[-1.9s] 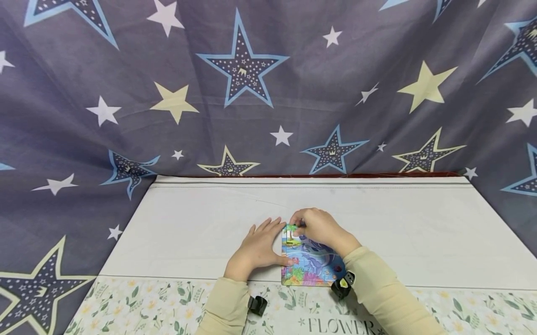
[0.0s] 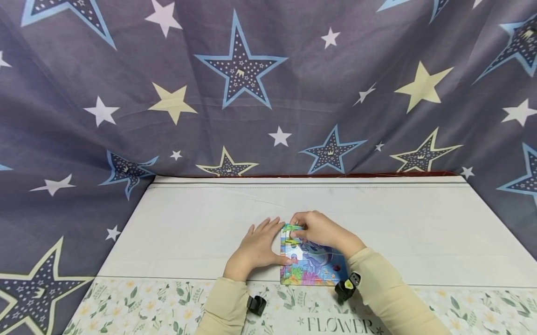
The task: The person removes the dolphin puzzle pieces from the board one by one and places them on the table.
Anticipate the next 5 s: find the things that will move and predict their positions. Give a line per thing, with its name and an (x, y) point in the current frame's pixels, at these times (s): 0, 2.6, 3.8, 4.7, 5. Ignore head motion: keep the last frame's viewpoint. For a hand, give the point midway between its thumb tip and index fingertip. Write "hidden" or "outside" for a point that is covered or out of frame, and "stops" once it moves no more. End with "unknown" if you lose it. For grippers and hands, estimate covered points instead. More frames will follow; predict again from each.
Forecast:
palm tree puzzle piece: (292, 235) (347, 206) hidden (348, 209) (348, 209)
right hand: (285, 232) (339, 201) (328, 209) (304, 231) (301, 233)

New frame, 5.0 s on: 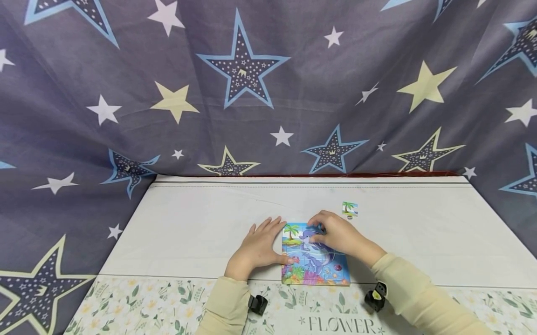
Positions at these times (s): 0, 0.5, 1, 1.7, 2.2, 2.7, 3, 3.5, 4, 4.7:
dolphin head puzzle piece: (310, 234) (311, 234) (311, 233) (310, 233) (310, 232) (311, 232) (311, 233) (311, 234) (320, 231) (341, 221)
right hand: (303, 233) (301, 234) (301, 234) (301, 234) (300, 233) (301, 230) (302, 230) (301, 229) (310, 224) (334, 216)

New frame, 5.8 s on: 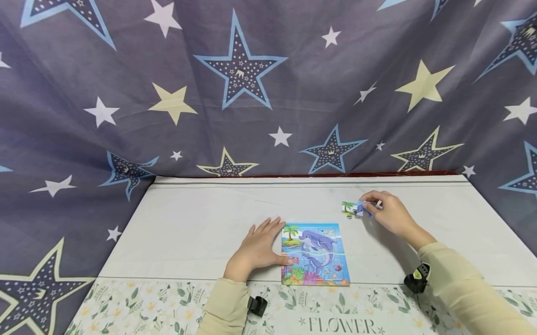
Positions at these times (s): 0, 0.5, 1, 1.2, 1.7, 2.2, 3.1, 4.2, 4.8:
right hand: (356, 202) (364, 201) (364, 202) (364, 202) (364, 202) (358, 201) (333, 219) (319, 236) (318, 236)

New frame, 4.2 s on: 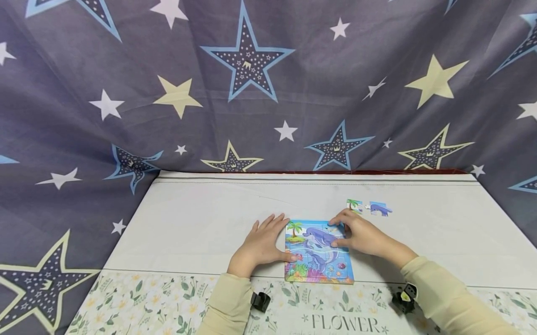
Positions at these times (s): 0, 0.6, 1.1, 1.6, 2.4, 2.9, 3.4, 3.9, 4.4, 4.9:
dolphin back and sky puzzle piece: (334, 233) (334, 232) (333, 232) (332, 232) (332, 232) (335, 230) (343, 230) (356, 229) (370, 226) (386, 221)
right hand: (323, 234) (322, 234) (322, 234) (322, 232) (324, 225) (328, 222) (337, 221) (349, 219) (364, 216) (381, 212)

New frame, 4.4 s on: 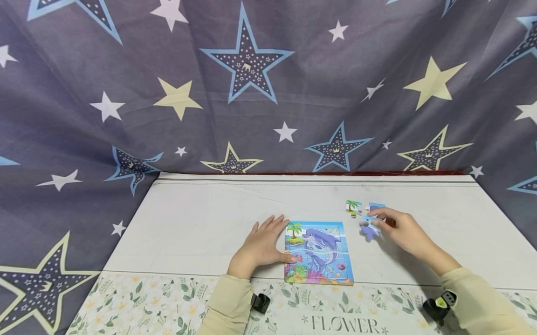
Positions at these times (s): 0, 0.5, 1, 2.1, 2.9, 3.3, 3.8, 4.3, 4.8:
dolphin back and sky puzzle piece: (369, 227) (386, 222) (398, 216) (400, 211) stops
right hand: (364, 217) (380, 213) (392, 206) (394, 202) (394, 201) (386, 202) (370, 209) (351, 217) (333, 226)

